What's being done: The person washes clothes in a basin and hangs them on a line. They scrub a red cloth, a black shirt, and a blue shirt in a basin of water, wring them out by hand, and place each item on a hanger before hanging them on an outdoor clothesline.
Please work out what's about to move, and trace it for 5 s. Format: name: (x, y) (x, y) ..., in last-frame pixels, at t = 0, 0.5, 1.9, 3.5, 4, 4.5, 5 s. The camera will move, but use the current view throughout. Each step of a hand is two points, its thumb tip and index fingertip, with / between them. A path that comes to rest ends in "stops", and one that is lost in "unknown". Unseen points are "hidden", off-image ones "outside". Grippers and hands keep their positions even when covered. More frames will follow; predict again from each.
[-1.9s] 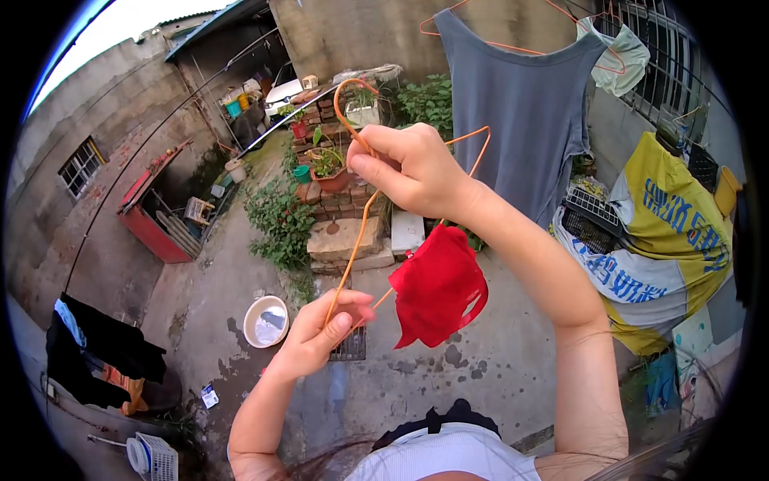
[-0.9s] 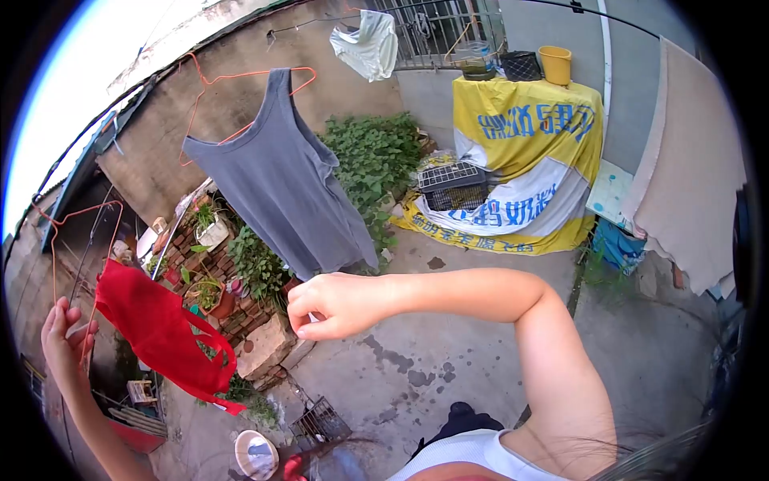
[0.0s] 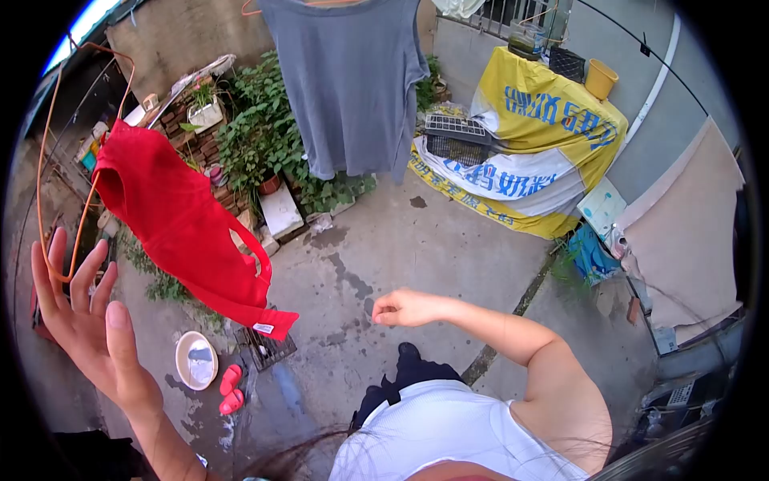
left hand: (108, 299)/(43, 245) (307, 432)/(292, 428) unknown
right hand: (378, 316)/(379, 316) (361, 368)/(361, 362) outside unknown

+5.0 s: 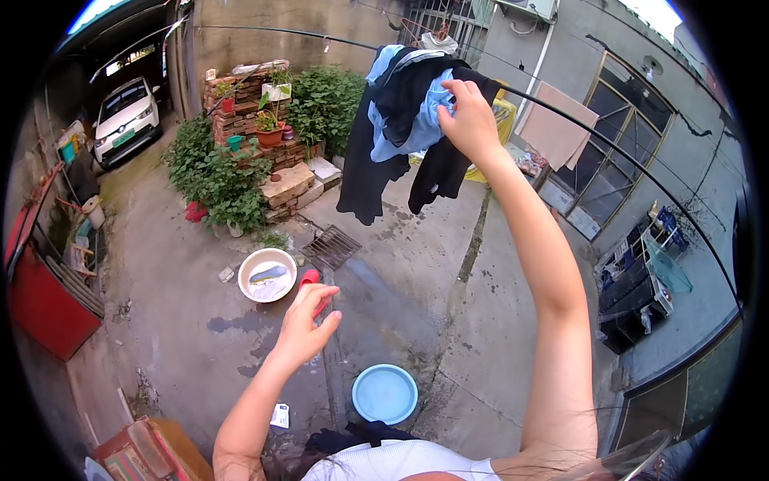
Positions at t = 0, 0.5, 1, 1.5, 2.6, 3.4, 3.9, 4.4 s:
black shirt: (447, 156) (451, 151) (478, 154) (508, 186) (477, 270) (391, 387) (386, 400) (386, 407)
left hand: (336, 316)/(334, 291) (409, 129)/(411, 99) (432, 85)/(430, 49) (423, 82)/(424, 47) (480, 252)/(480, 246) (415, 377)/(412, 374) (384, 410)/(382, 403) (380, 410)/(377, 403)
right hand: (442, 109)/(446, 89) (436, 121)/(463, 99) (519, 129)/(522, 123) (573, 232)/(571, 228) (504, 321)/(498, 311) (419, 377)/(412, 378) (396, 389)/(395, 389) (386, 400)/(383, 391)

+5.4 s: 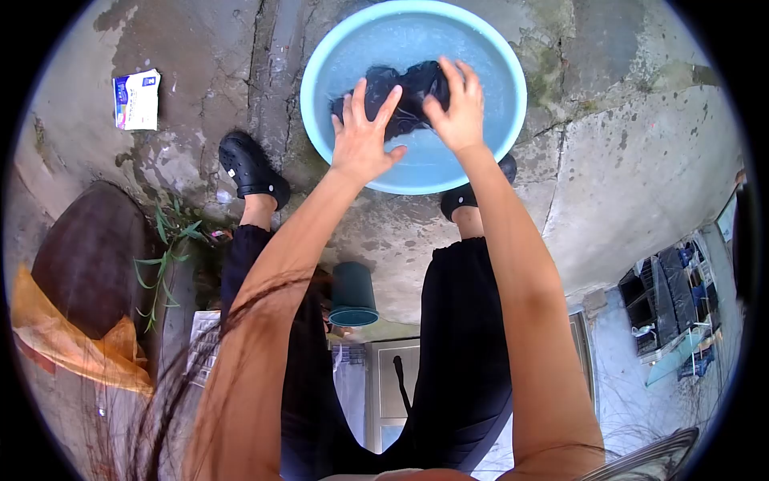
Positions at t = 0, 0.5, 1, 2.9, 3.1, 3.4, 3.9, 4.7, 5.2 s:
black shirt: (396, 99) (389, 93) (398, 116) (388, 96) (396, 119) (401, 256) (486, 319) outside (439, 278)
left hand: (400, 147)/(398, 96) (363, 59)/(392, 71) (388, 103)/(404, 112) (386, 130)/(377, 116) (395, 138)/(412, 150) (421, 176)/(426, 182) (481, 365)/(507, 334) outside/(563, 475) (477, 319)/(459, 294)
right hand: (425, 102)/(440, 62) (391, 141)/(398, 120) (403, 71)/(415, 72) (417, 116)/(415, 99) (414, 190)/(412, 168) (419, 374)/(409, 377) (532, 252)/(549, 217) outside/(624, 427) (427, 219)/(435, 193)

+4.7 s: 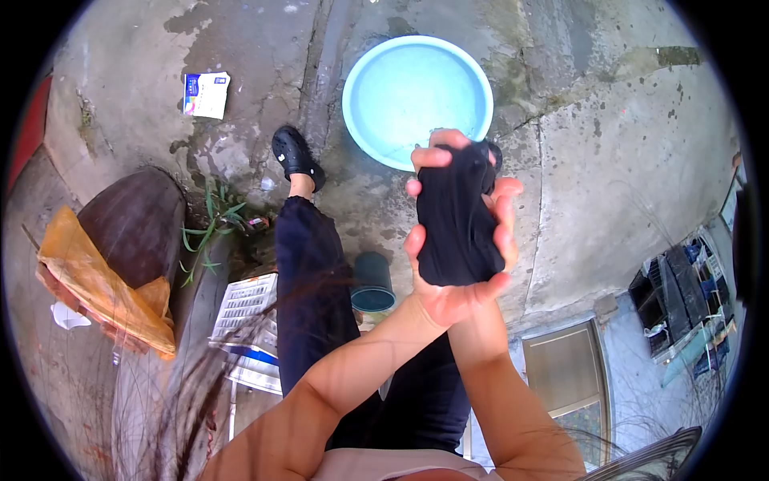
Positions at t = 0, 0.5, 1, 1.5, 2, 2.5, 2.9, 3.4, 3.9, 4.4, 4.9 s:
black shirt: (457, 216) (423, 166) (435, 181) (512, 306) (482, 386) (443, 261) (436, 203) (432, 193) (122, 395) hidden hidden
left hand: (416, 228)/(495, 195) (448, 187)/(439, 184) (450, 192)/(459, 207) (466, 315)/(554, 331) (492, 440)/(513, 417) (460, 293)/(453, 282) (445, 229)/(433, 211) (433, 226)/(408, 191) (181, 475)/(82, 320) unknown
right hand: (530, 196)/(491, 135) (413, 130)/(417, 123) (419, 139)/(432, 132) (563, 308)/(578, 251) (530, 328)/(528, 349) (434, 185)/(452, 218) (434, 152)/(434, 168) (443, 152)/(442, 161) unknown

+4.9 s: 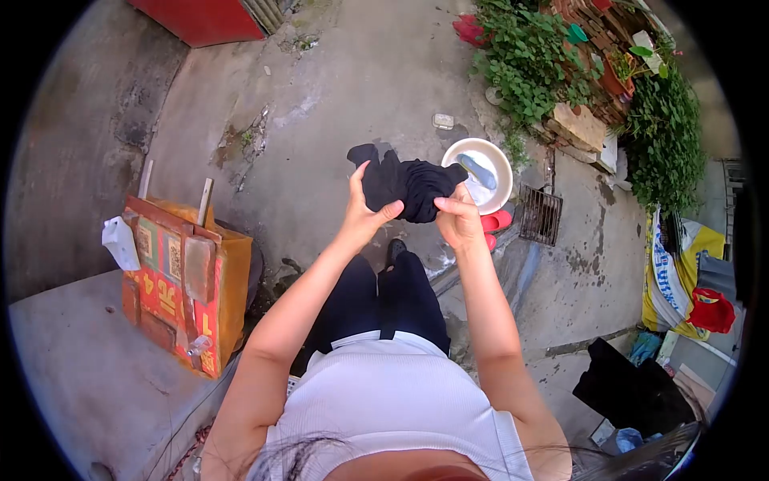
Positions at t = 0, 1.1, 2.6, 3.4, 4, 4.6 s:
black shirt: (408, 186) outside hidden hidden hidden hidden
left hand: (395, 195)/(369, 159) outside unknown
right hand: (440, 203)/(442, 166) outside unknown

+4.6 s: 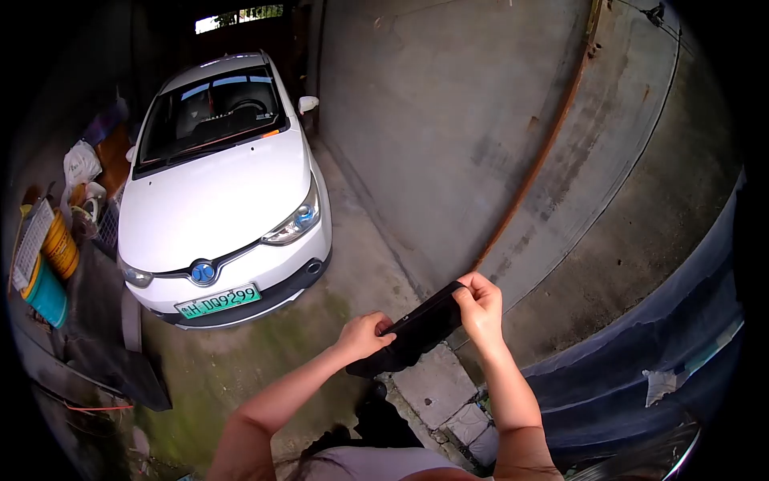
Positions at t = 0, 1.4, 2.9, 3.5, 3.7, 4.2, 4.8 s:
black shirt: (415, 331) (397, 184) outside hidden hidden hidden hidden
blue wire hangers: hidden (386, 17) outside hidden hidden hidden hidden
left hand: (395, 339)/(389, 322) (384, 17)/(384, 17) (296, 480)/outside unknown
right hand: (458, 288)/(456, 293) (430, 182)/(431, 183) outside unknown

